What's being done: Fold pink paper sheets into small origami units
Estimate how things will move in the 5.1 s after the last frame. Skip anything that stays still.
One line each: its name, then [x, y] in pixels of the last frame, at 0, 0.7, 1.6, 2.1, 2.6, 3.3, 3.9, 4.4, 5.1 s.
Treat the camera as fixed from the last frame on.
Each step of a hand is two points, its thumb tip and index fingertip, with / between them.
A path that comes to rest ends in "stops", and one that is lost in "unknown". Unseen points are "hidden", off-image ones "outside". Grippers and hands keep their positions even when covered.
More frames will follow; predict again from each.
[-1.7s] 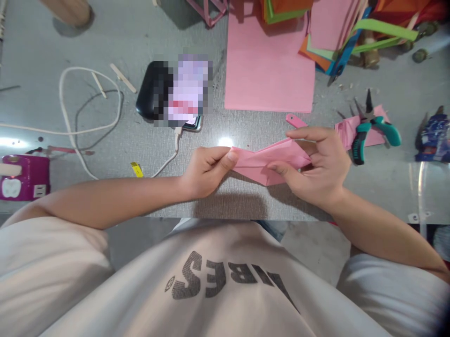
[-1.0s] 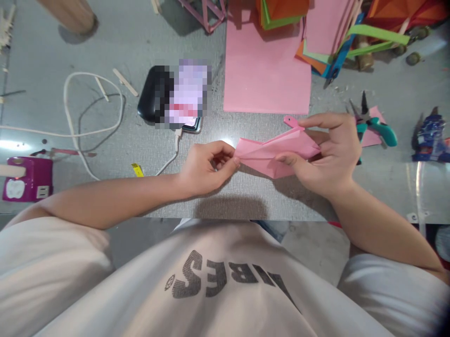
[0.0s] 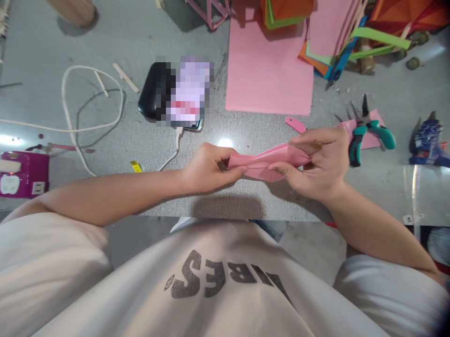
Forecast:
folded pink origami paper: [269, 163] [263, 158] [271, 150] [265, 154] [252, 146] [254, 144] [255, 144] [255, 152] [253, 152]
left hand: [247, 171]/[242, 173] [248, 169]/[241, 175] [245, 147]/[235, 166] [244, 149]/[246, 146] [244, 152]/[227, 132] [243, 153]/[227, 140] [242, 154]/[227, 134] [243, 161]/[237, 153] [242, 159]/[235, 158]
right hand: [265, 173]/[286, 137] [250, 176]/[290, 115] [272, 152]/[314, 98] [264, 160]/[280, 117] [266, 152]/[279, 133] [270, 152]/[281, 132] [271, 156]/[286, 133] [266, 163]/[282, 139] [266, 159]/[265, 148]

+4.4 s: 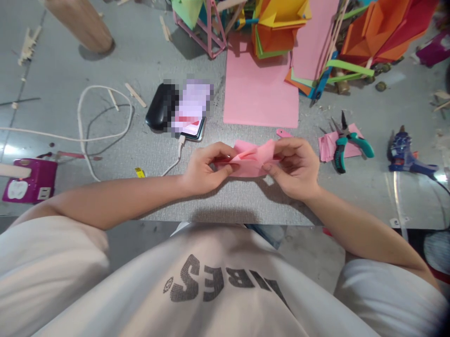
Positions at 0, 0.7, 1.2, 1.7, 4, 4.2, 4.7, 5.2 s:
folded pink origami paper: [250, 159] [249, 160] [251, 159] [249, 158] [257, 149] [248, 152] [250, 160] [251, 169]
left hand: [239, 168]/[234, 161] [239, 166]/[232, 165] [242, 162]/[238, 158] [234, 157]/[233, 157] [244, 161]/[240, 148] [255, 190]/[253, 154] [246, 165]/[233, 171] [237, 158]/[238, 157]
right hand: [260, 169]/[273, 148] [260, 166]/[259, 156] [260, 159]/[259, 156] [266, 160]/[258, 163] [264, 158]/[262, 165] [250, 179]/[243, 162] [256, 162]/[259, 155] [264, 159]/[260, 158]

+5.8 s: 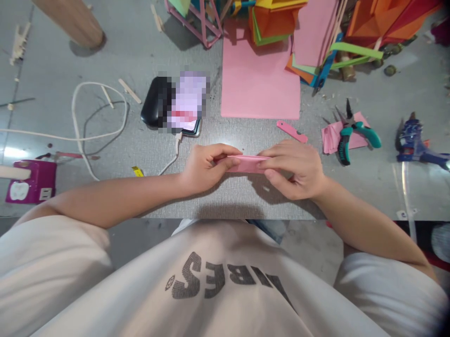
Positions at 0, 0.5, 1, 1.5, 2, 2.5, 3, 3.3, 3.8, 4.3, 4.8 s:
folded pink origami paper: [246, 164] [248, 168] [250, 164] [250, 159] [257, 155] [252, 161] [244, 162] stops
left hand: [243, 160]/[242, 158] [247, 169]/[246, 168] [240, 162]/[241, 164] [240, 154]/[236, 155] [241, 168]/[236, 158] [247, 186]/[249, 175] [239, 181]/[247, 162] [239, 177]/[252, 163] [242, 175]/[250, 170] [245, 173]/[247, 172] [246, 172]/[250, 167]
right hand: [264, 171]/[256, 172] [250, 167]/[248, 169] [259, 159]/[258, 163] [261, 155]/[262, 158] [259, 161]/[274, 139] [257, 173]/[274, 151] [259, 170]/[251, 162] [263, 162]/[252, 166] [258, 164]/[255, 168] [253, 167]/[244, 168] [257, 161]/[252, 163]

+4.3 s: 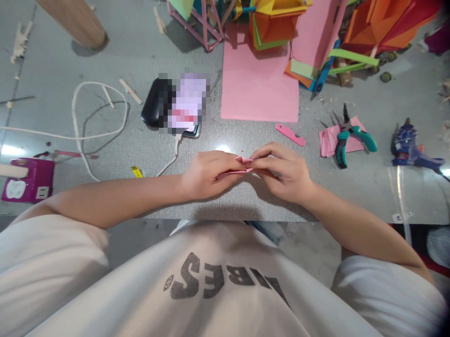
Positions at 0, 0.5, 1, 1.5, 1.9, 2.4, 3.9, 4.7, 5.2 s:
folded pink origami paper: [244, 166] [243, 163] [243, 167] [244, 171] [244, 170] [242, 169] [252, 153] [247, 150] [247, 156]
left hand: [244, 175]/[246, 173] [245, 174]/[249, 169] [246, 178]/[246, 177] [244, 184]/[243, 181] [245, 184]/[251, 177] [244, 180]/[241, 165] [239, 156]/[232, 156] [237, 148]/[242, 149] [245, 156]/[238, 150]
right hand: [252, 168]/[243, 169] [256, 163]/[250, 165] [251, 170]/[243, 169] [253, 177]/[244, 174] [250, 174]/[248, 173] [249, 171]/[252, 174] [263, 163]/[272, 140] [254, 164]/[242, 151] [256, 165]/[240, 162]

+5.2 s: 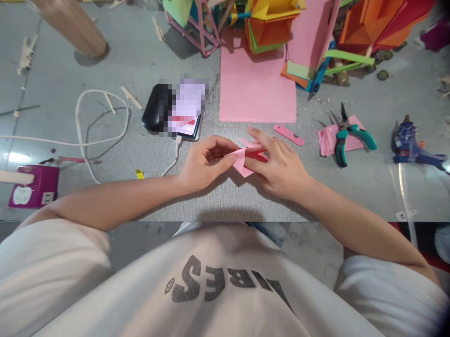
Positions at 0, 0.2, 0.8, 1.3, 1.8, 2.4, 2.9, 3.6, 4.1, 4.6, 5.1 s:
folded pink origami paper: [246, 157] [244, 155] [246, 159] [247, 163] [244, 168] [242, 167] [242, 169] [247, 157] [246, 157] [239, 175] [245, 177]
left hand: [243, 158]/[237, 152] [242, 155]/[232, 153] [239, 167]/[240, 159] [238, 168]/[241, 165] [241, 169]/[240, 169] [238, 166]/[237, 165] [239, 164]/[236, 165] [239, 153]/[224, 163] [238, 161]/[231, 162] [242, 171]/[232, 176] [247, 162]/[237, 169]
right hand: [256, 166]/[240, 163] [252, 166]/[239, 159] [259, 165]/[240, 164] [259, 172]/[249, 168] [255, 176]/[247, 171] [251, 170]/[246, 167] [251, 167]/[244, 168] [253, 157]/[254, 156] [252, 153]/[260, 155] [240, 166]/[254, 174] [240, 172]/[258, 178]

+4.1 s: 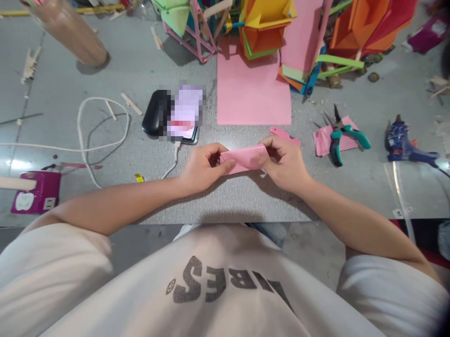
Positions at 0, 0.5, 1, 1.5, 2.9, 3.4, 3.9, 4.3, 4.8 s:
folded pink origami paper: [243, 159] [237, 176] [242, 178] [264, 178] [329, 141] [333, 146] [343, 138] stops
teal-handled pliers: [341, 131] [341, 131] [341, 131] [336, 133] [358, 128] [343, 136] [349, 134] stops
left hand: [235, 163]/[229, 164] [240, 173]/[230, 178] [244, 163]/[235, 171] [267, 159]/[256, 159] [340, 118]/[326, 125] [312, 159]/[331, 136] [278, 130]/[280, 119] [258, 119]/[260, 105] [254, 115]/[256, 106]
right hand: [248, 155]/[256, 157] [238, 168]/[251, 175] [238, 174]/[256, 179] [335, 120]/[350, 123] [360, 132]/[354, 128] [340, 143]/[349, 136] [374, 96]/[367, 100] [293, 120]/[291, 108] [291, 114]/[296, 107]

